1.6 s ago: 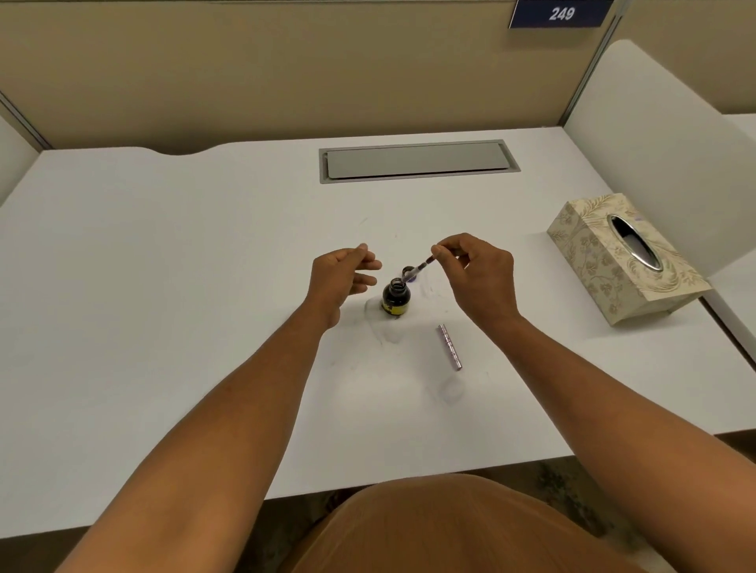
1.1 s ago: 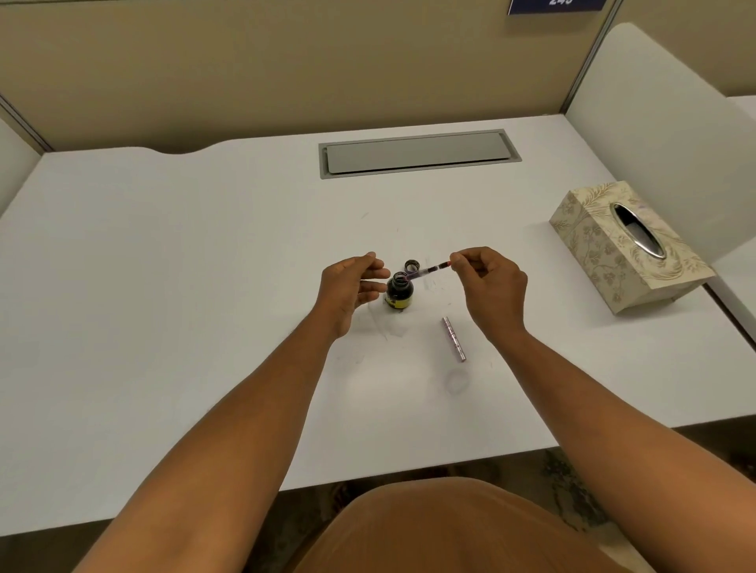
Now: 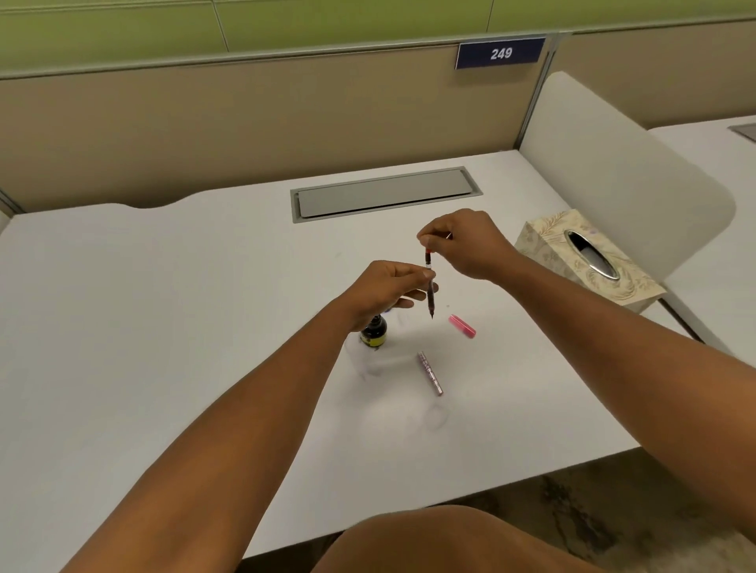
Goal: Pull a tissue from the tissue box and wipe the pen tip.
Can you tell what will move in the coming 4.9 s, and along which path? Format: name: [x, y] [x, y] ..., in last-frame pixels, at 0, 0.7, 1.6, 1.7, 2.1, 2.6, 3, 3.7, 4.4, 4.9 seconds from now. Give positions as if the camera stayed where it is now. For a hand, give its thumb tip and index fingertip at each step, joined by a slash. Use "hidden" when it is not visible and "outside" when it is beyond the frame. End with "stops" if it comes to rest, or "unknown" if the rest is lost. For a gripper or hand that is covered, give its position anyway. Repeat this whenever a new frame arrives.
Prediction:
fountain pen with red-ended ink converter: [430, 280] [456, 259] [473, 239] [473, 238] [472, 233] [471, 235] [469, 235] [447, 227] [357, 230] [361, 226]
white tissue: hidden hidden hidden hidden hidden hidden [595, 249] [517, 230] [444, 196] [425, 233]
left hand: [429, 271]/[434, 277] [459, 260]/[459, 263] [475, 241]/[478, 244] [475, 239]/[478, 243] [474, 235]/[477, 238] [473, 237]/[476, 240] [469, 237]/[474, 239] [450, 229]/[453, 233] [360, 231]/[367, 232] [364, 227]/[370, 229]
right hand: [425, 234]/[420, 236] [507, 223]/[499, 226] [599, 255]/[599, 262] [602, 256]/[601, 264] [598, 255]/[602, 263] [587, 255]/[597, 262] [601, 239]/[607, 238] [533, 210]/[521, 202] [473, 187]/[473, 183] [438, 232]/[420, 232]

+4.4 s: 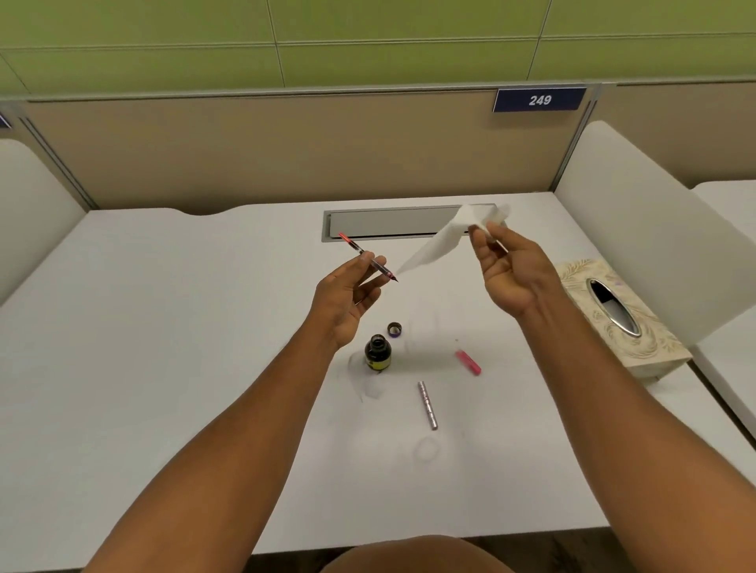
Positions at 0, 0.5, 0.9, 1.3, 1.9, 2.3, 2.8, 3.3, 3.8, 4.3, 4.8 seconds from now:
fountain pen with red-ended ink converter: [369, 256] [371, 253] [363, 249] [362, 240] [351, 245] [347, 248] [347, 245] [332, 246] [345, 250] [340, 244] [343, 241]
white tissue: [455, 233] [433, 266] [423, 262] [421, 271] [386, 256] [380, 263] [368, 265] [378, 261] [381, 264] [375, 250] [372, 257]
left hand: [371, 257]/[378, 259] [373, 254]/[381, 256] [365, 251]/[372, 251] [363, 240]/[371, 242] [355, 248]/[360, 247] [351, 251]/[357, 248] [353, 252]/[357, 250] [339, 248]/[345, 247] [350, 251]/[358, 251] [345, 246]/[350, 245] [349, 243]/[356, 241]
right hand: [483, 227]/[484, 224] [445, 266]/[429, 264] [428, 266]/[422, 260] [425, 273]/[432, 251] [400, 247]/[393, 244] [386, 271]/[378, 261] [378, 273]/[376, 269] [388, 270]/[386, 272] [391, 268]/[384, 263] [381, 272]/[374, 252] [379, 257]/[373, 257]

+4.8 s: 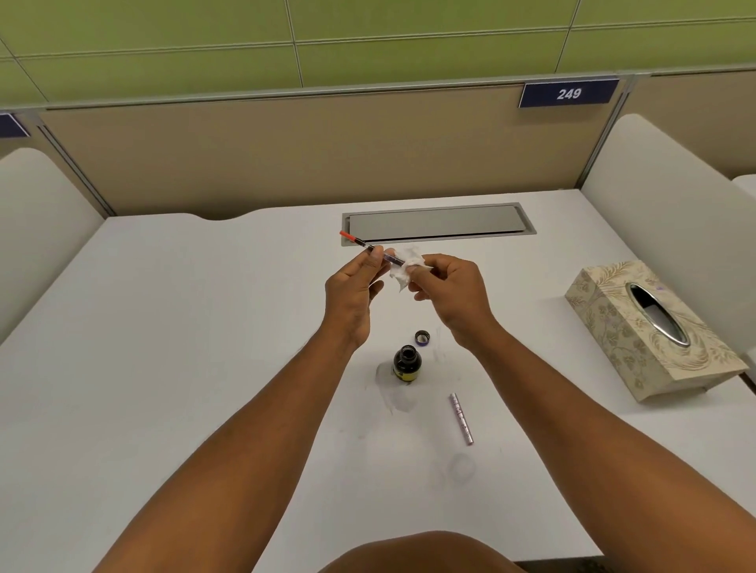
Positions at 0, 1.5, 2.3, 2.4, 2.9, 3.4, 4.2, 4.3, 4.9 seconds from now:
fountain pen with red-ended ink converter: [374, 250] [383, 257] [379, 263] [369, 260] [386, 265] [388, 266] [396, 259] stops
white tissue: [405, 267] [414, 275] [415, 287] [416, 287] [410, 285] [421, 285] [429, 276] [429, 280] [435, 285]
left hand: [381, 253]/[388, 251] [389, 261]/[395, 260] [382, 265]/[386, 262] [374, 262]/[378, 259] [390, 268]/[396, 266] [394, 272]/[400, 269] [401, 262]/[406, 262] [402, 264]/[406, 263] [406, 265]/[413, 263]
right hand: [413, 268]/[406, 267] [421, 281]/[415, 277] [418, 282]/[415, 288] [419, 283]/[417, 289] [416, 287]/[412, 284] [422, 282]/[420, 289] [438, 274]/[430, 278] [433, 285]/[430, 281] [439, 282]/[434, 283]

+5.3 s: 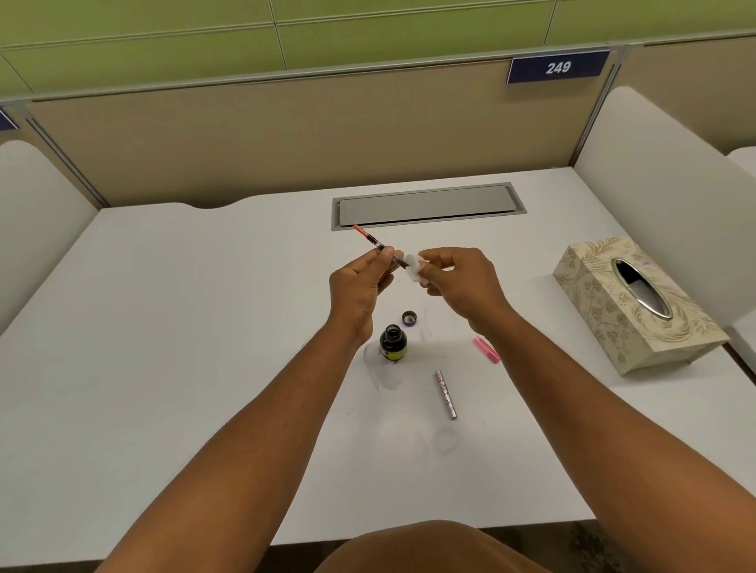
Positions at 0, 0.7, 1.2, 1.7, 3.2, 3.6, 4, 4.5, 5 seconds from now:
fountain pen with red-ended ink converter: [383, 247] [384, 251] [405, 265] [421, 291] [414, 282] [409, 277] [407, 284] [416, 297] [431, 253]
white tissue: [415, 267] [418, 275] [437, 251] [426, 279] [408, 266] [407, 266] [415, 278] [423, 295] [409, 282]
left hand: [389, 252]/[395, 251] [389, 255]/[394, 254] [406, 264]/[413, 268] [421, 290]/[428, 287] [412, 283]/[421, 282] [411, 278]/[414, 276] [406, 285]/[410, 284] [415, 294]/[419, 296] [401, 288]/[407, 286]
right hand: [419, 261]/[416, 258] [421, 268]/[417, 276] [444, 242]/[436, 240] [425, 267]/[417, 264] [415, 262]/[417, 255] [417, 262]/[417, 254] [426, 273]/[420, 268] [399, 270]/[408, 279] [445, 236]/[442, 244]

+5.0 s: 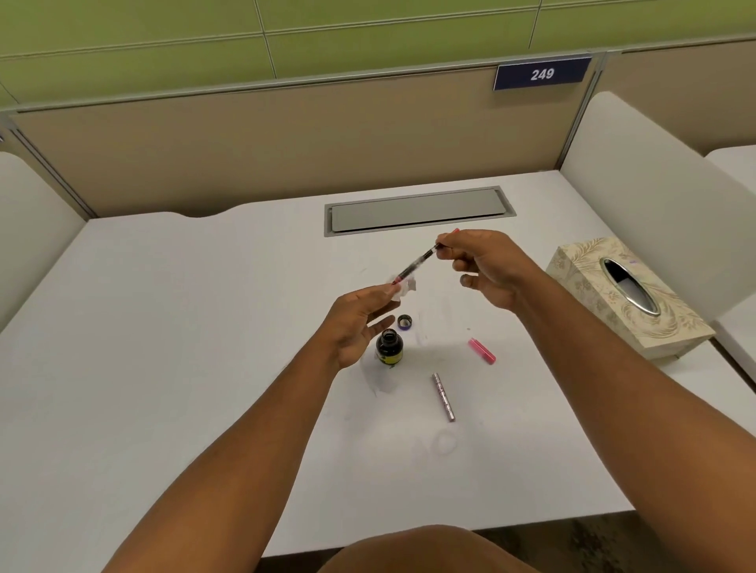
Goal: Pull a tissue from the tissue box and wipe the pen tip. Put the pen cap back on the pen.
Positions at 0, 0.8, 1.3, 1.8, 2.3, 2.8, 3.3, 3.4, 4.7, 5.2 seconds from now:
fountain pen with red-ended ink converter: [425, 256] [410, 275] [415, 289] [418, 287] [416, 277] [428, 286] [421, 284] [420, 284] [417, 288] [417, 291]
white tissue: [404, 286] [406, 268] [410, 281] [415, 280] [412, 271] [431, 280] [424, 279] [422, 275] [416, 277] [417, 281]
silver-pink pen barrel: [443, 397] [443, 397] [443, 394] [468, 323] [476, 302] [452, 296] [445, 294] [444, 293] [444, 299] [445, 305]
left hand: [396, 292]/[402, 290] [396, 272]/[402, 274] [400, 284]/[405, 286] [403, 282]/[408, 284] [402, 272]/[407, 275] [421, 281]/[426, 285] [413, 279]/[419, 282] [411, 274]/[418, 280] [404, 276]/[410, 282] [405, 280]/[411, 286]
right hand: [438, 240]/[436, 247] [467, 310]/[466, 321] [434, 393]/[448, 393] [463, 325]/[467, 328] [474, 306]/[474, 304] [453, 296]/[453, 299] [448, 287]/[450, 301] [448, 287]/[449, 300] [447, 292]/[447, 304] [442, 306]/[446, 305]

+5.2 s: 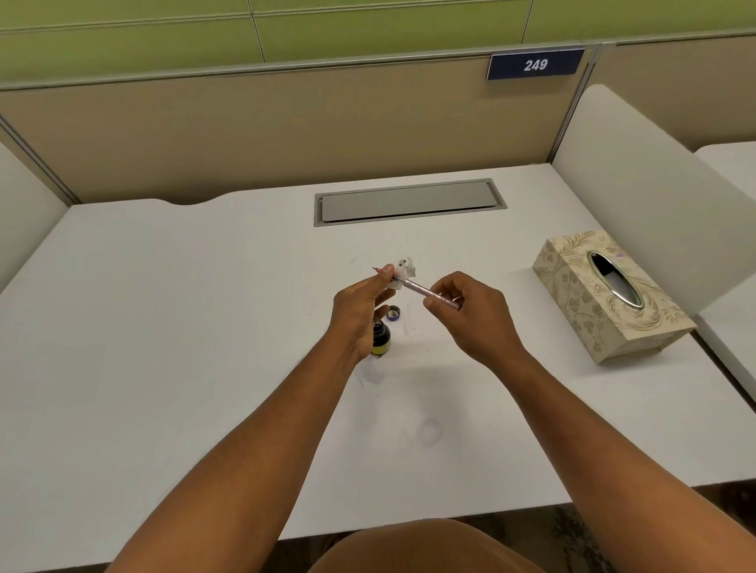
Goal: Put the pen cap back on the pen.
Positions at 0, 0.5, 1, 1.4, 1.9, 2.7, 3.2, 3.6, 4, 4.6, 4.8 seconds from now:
white tissue: [404, 271] [401, 270] [397, 273] [398, 271] [396, 271] [402, 272] [401, 270] [398, 269] [397, 271] [402, 285] [407, 290]
silver-pink pen barrel: [430, 294] [429, 294] [425, 297] [423, 294] [422, 294] [425, 298] [424, 297] [418, 296] [417, 295] [421, 306] [423, 313]
left hand: [392, 269]/[398, 276] [387, 270]/[392, 276] [385, 273]/[393, 278] [384, 271]/[391, 276] [381, 270]/[389, 276] [388, 270]/[396, 278] [388, 269]/[394, 277] [387, 269]/[393, 274] [386, 271]/[392, 276] [390, 278]/[394, 287] [395, 289]/[398, 293]
right hand: [428, 296]/[433, 295] [424, 298]/[433, 289] [422, 298]/[428, 294] [428, 290]/[429, 307] [429, 290]/[430, 305] [426, 301]/[431, 299] [424, 298]/[425, 300] [420, 291]/[415, 299] [416, 295]/[412, 297] [427, 305]/[419, 308] [430, 312]/[422, 315]

